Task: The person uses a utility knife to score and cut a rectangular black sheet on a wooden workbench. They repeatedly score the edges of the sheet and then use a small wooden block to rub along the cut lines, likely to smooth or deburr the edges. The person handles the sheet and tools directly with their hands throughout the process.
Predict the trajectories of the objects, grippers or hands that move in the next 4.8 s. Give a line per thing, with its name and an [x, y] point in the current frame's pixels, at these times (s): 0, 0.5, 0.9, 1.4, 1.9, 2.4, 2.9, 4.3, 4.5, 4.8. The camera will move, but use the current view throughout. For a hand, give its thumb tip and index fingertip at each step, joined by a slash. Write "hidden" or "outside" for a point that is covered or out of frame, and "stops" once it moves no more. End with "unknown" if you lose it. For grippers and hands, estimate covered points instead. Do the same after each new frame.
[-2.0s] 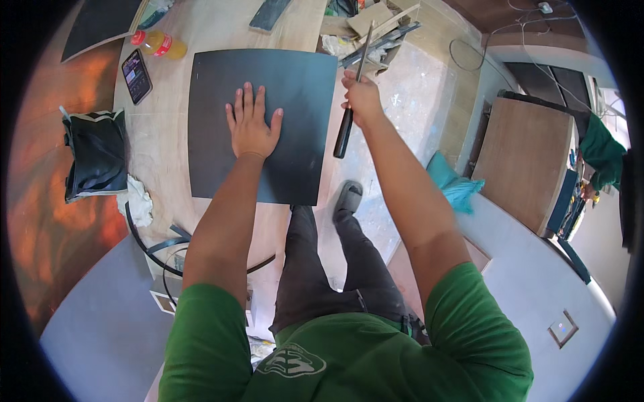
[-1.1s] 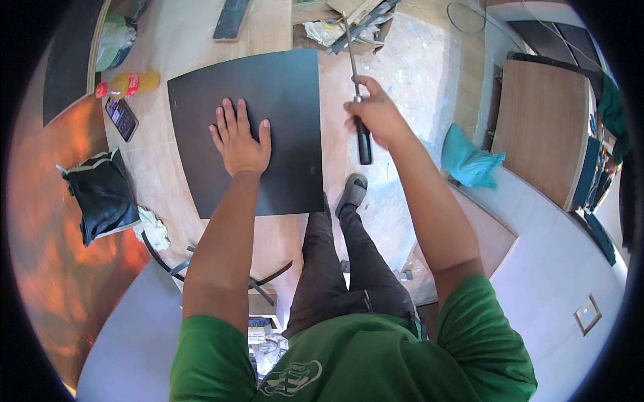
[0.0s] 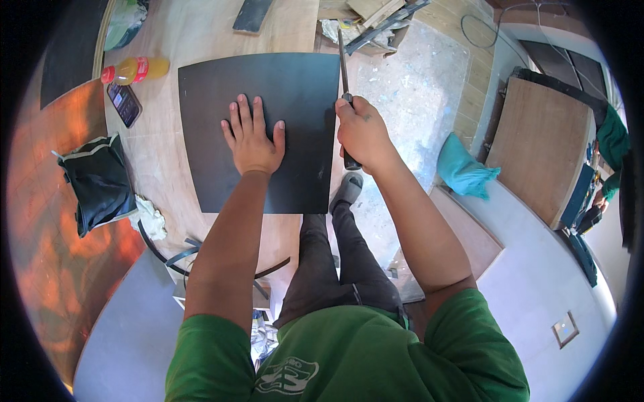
metal file with black handle: [347, 96] [347, 91] [346, 94] [356, 109] [345, 114] [365, 118] [348, 117] [342, 148] [348, 154] [349, 154]
right hand: [339, 102]/[338, 115] [339, 94]/[344, 108] [337, 99]/[340, 113] [342, 112]/[345, 125] [335, 111]/[338, 120] [356, 123]/[353, 130] [341, 122]/[345, 103] [337, 139]/[343, 125] [341, 155]/[345, 143] [342, 155]/[345, 142]

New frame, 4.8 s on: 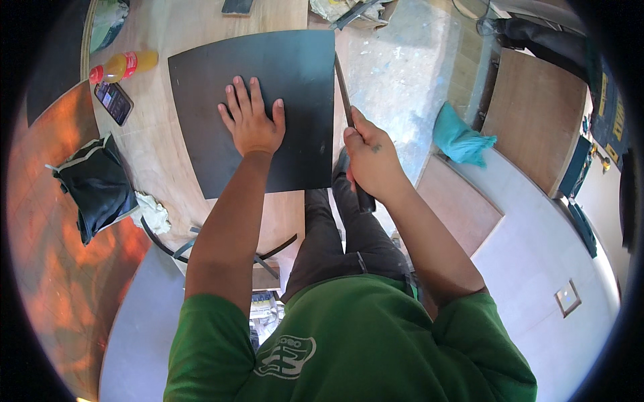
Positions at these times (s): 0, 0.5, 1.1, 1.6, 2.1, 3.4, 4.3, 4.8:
metal file with black handle: [351, 128] [343, 130] [347, 146] [343, 163] [348, 176] [338, 207] [336, 213] [385, 134]
right hand: [345, 129]/[346, 115] [339, 124]/[341, 110] [342, 152]/[345, 135] [338, 157]/[341, 143] [340, 179]/[344, 160] [334, 207]/[338, 188] [331, 211]/[334, 191] [355, 159]/[355, 159]

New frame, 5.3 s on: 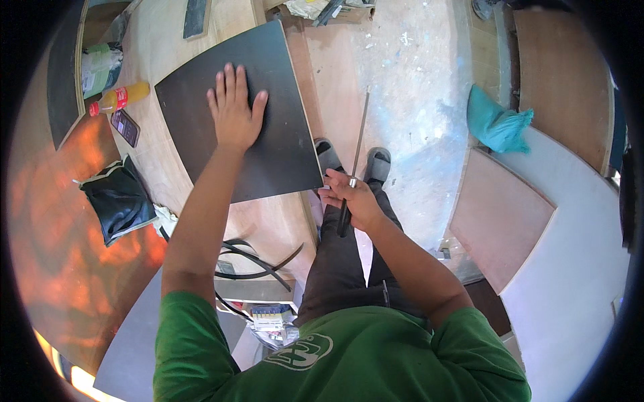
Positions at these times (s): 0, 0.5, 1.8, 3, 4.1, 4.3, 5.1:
metal file with black handle: [355, 168] [369, 177] [301, 77] [294, 57] [302, 79] [306, 93] [321, 154]
left hand: [259, 89]/[235, 65] [336, 175]/[346, 145] [270, 85]/[242, 63] unknown
right hand: [332, 180]/[327, 174] [347, 181]/[341, 178] [290, 66]/[292, 62] [289, 48]/[281, 55] [290, 66]/[289, 65] [295, 78]/[292, 84] [308, 137]/[315, 132]

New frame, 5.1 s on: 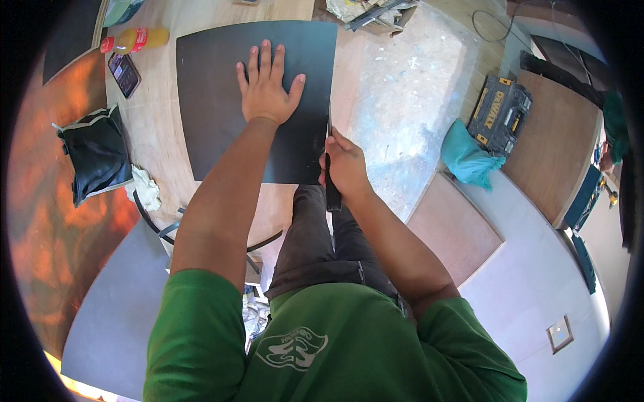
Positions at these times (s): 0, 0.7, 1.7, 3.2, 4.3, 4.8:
black laminated wooden panel: [257, 102] hidden [260, 99] [255, 102] [254, 99] [250, 122]
metal file with black handle: [331, 156] [326, 197] [339, 195] [387, 218] stops
right hand: [327, 139]/[327, 133] [320, 184]/[322, 173] [337, 196]/[337, 187] [385, 216]/[385, 210] [379, 215]/[377, 218] [381, 217]/[378, 218]

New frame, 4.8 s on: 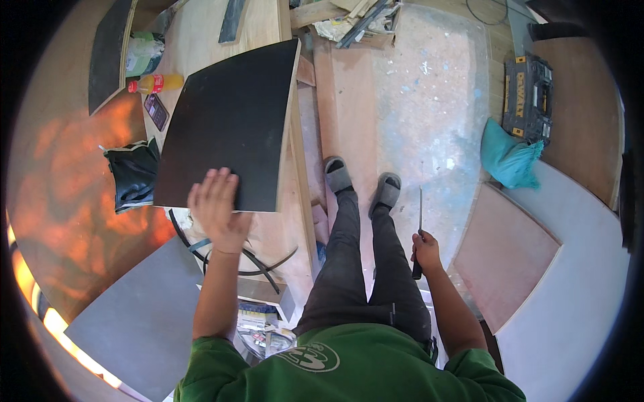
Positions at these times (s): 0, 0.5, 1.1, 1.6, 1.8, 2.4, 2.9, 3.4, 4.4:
black laminated wooden panel: [231, 131] [190, 56] [259, 163] [272, 156] [273, 153] [275, 156] [271, 150] stops
metal file with black handle: [420, 233] [422, 224] [411, 213] [363, 181] [363, 179] [356, 173] [362, 154] [350, 182] [324, 114]
left hand: [246, 195]/[233, 174] [140, 62]/[102, 60] [284, 82]/[265, 94] [290, 76]/[271, 82] [285, 82]/[268, 76] [267, 100]/[252, 80] stops
right hand: [413, 234]/[411, 236] [416, 231]/[414, 233] [395, 222]/[399, 225] [340, 197]/[341, 185] [339, 193]/[339, 184] [340, 187]/[341, 185] [343, 172]/[343, 170] [330, 198]/[341, 179] [315, 127]/[327, 108]

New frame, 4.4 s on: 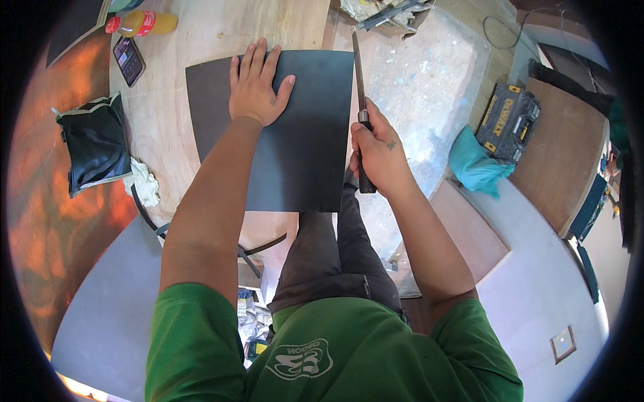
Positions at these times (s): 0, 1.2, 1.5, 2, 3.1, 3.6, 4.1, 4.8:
black laminated wooden panel: [277, 131] [273, 132] [274, 131] [276, 130] [284, 105] [270, 132] [276, 133] [276, 131]
metal file with black handle: [362, 113] [358, 135] [356, 146] [350, 170] hidden [453, 177] [351, 173] [352, 179]
right hand: [355, 127]/[361, 103] [352, 127]/[352, 122] [349, 129]/[349, 123] [343, 155]/[348, 143] [451, 333]/[480, 271] [443, 216]/[445, 186] [341, 179]/[353, 160] [346, 173]/[354, 157]

